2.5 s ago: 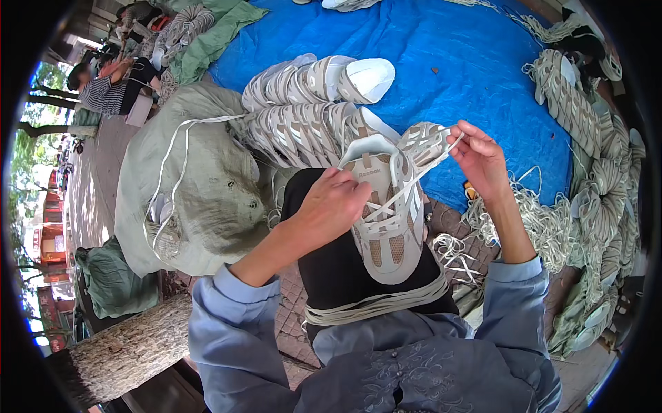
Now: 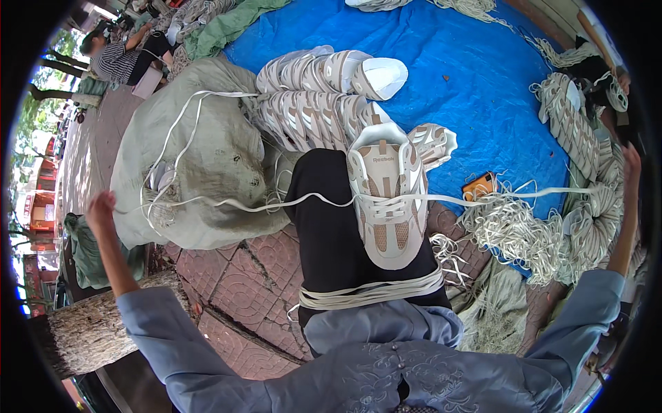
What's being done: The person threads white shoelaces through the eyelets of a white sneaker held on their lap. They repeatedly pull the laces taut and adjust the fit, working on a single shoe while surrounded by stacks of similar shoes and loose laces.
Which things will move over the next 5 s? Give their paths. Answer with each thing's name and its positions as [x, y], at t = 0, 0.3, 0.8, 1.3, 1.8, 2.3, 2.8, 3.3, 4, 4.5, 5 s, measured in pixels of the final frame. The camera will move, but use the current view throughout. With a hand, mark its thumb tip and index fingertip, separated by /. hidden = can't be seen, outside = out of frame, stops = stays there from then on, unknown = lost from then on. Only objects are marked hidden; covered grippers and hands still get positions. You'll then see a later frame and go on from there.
white shoelace: [389, 203] [384, 203] [370, 213] [381, 217] [386, 213] [397, 214] [391, 211] [395, 214] [383, 211] [380, 200] [384, 195]
left hand: [100, 196]/[103, 192] [328, 181]/[327, 179] [353, 210]/[355, 207] [361, 217]/[364, 202] [366, 205]/[361, 203] [386, 195]/[383, 195] [392, 195]/[392, 195] [391, 198]/[392, 198] [364, 210]/[365, 212] [351, 193]/[358, 188] [139, 178]/[141, 172]

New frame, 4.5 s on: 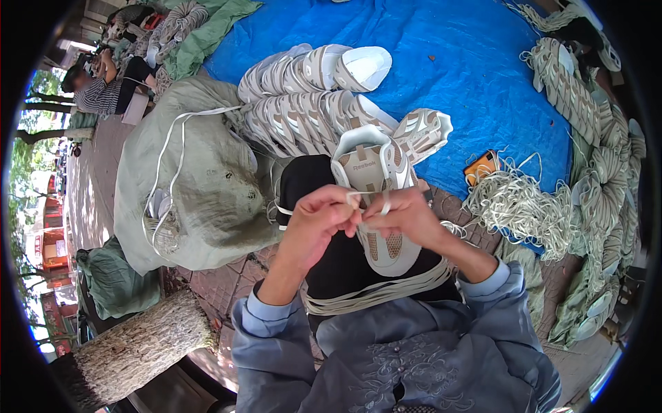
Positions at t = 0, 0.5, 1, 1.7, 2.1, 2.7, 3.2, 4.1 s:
white shoelace: [370, 206] [375, 199] [373, 198] [379, 203] [381, 206] [388, 207] [378, 200] [381, 199]
left hand: [337, 205]/[343, 199] [138, 209]/[139, 203] [114, 239]/[112, 237] [269, 196]/[272, 192] [366, 204]/[370, 200] [375, 202]/[375, 201] [378, 204]/[377, 199] [387, 213]/[392, 209]
right hand: [375, 215]/[374, 213] [592, 89]/[591, 96] [606, 99]/[606, 105] [446, 187]/[439, 180] [403, 204]/[400, 199] [406, 198]/[407, 193] [392, 200]/[396, 192] [403, 216]/[399, 209]

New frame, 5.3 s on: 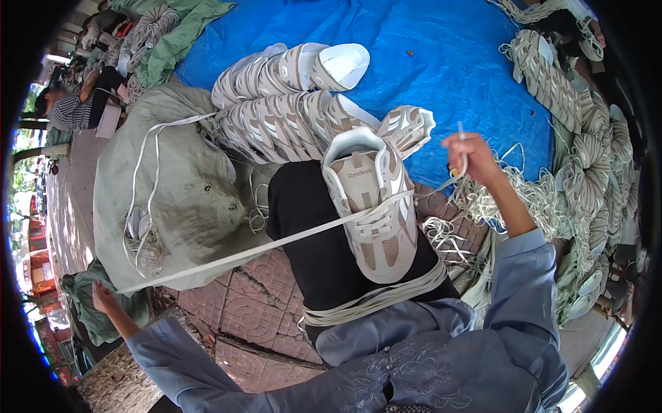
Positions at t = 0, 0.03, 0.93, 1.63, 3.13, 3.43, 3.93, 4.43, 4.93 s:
left hand: [97, 272]/[95, 268] [98, 272]/[97, 267] [342, 213]/[340, 210] [343, 214]/[342, 212] [343, 213]/[340, 216] [362, 207]/[361, 211] [373, 192]/[373, 189] [368, 203]/[366, 202] [343, 242]/[354, 239]
right hand: [453, 145]/[444, 146] [468, 130]/[458, 132] [382, 188]/[376, 187] [370, 204]/[363, 199] [390, 204]/[387, 197] [399, 205]/[398, 200] [394, 200]/[396, 199] [391, 199]/[393, 194] [347, 246]/[350, 235]

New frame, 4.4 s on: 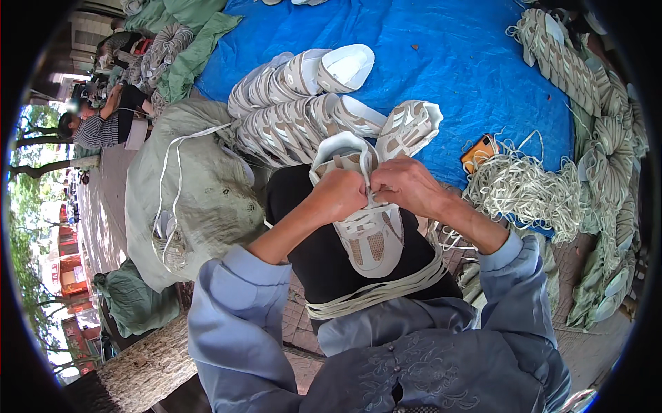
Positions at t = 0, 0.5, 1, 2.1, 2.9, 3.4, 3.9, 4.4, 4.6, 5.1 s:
white shoelace: [363, 215] [345, 212] [355, 198] [360, 198] [361, 197] [363, 196] [360, 197] [359, 196] [354, 202] [354, 201]
left hand: [361, 200]/[359, 200] [304, 234]/[316, 232] [159, 232]/[159, 225] [339, 214]/[343, 209] [335, 212]/[333, 208] [341, 212]/[338, 209] [330, 201]/[328, 191] [317, 199]/[315, 196] [286, 207]/[282, 208] [257, 170]/[260, 168]
right hand: [383, 195]/[383, 191] [332, 240]/[334, 231] [560, 48]/[549, 45] [389, 198]/[389, 195] [385, 181]/[380, 173] [401, 157]/[401, 153] [397, 193]/[379, 189] [385, 183]/[381, 181] [378, 192]/[383, 190] [383, 182]/[375, 173]

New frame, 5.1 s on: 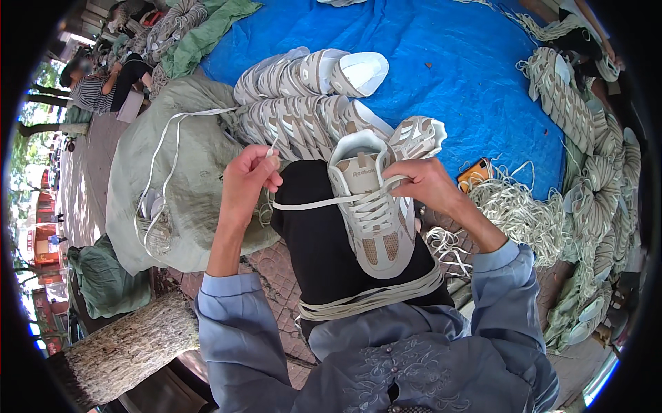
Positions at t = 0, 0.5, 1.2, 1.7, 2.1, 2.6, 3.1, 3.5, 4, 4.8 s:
white shoelace: [369, 203] [339, 195] [357, 203] [366, 205] [370, 207] [372, 209] stops
left hand: [274, 157]/[276, 155] [313, 133]/[330, 133] [345, 186]/[363, 193] [124, 217]/[128, 212] [169, 190]/[176, 180] [339, 237]/[345, 217] [334, 242]/[337, 229] [332, 239]/[335, 228] [361, 191]/[365, 184] [354, 198]/[358, 191]
right hand: [397, 189]/[391, 179] [348, 215]/[331, 207] [348, 179]/[341, 184] [563, 94]/[552, 83] [531, 109]/[528, 96] [383, 201]/[380, 197] [389, 198]/[390, 197] [390, 195]/[393, 192] [386, 185]/[385, 186] [379, 196]/[382, 195]

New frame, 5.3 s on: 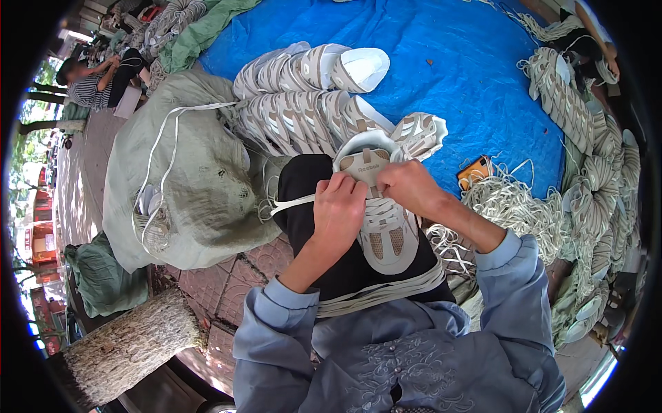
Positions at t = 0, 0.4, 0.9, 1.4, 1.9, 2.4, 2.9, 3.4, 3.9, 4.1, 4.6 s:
right hand: [386, 188]/[385, 188] [386, 184]/[386, 185] [386, 185]/[383, 182] [383, 186]/[381, 182] [385, 187]/[383, 179] [378, 186]/[377, 183] [379, 190]/[375, 190] [383, 188]/[380, 186] [375, 186]/[371, 180] [384, 185]/[381, 181] [377, 189]/[372, 183]

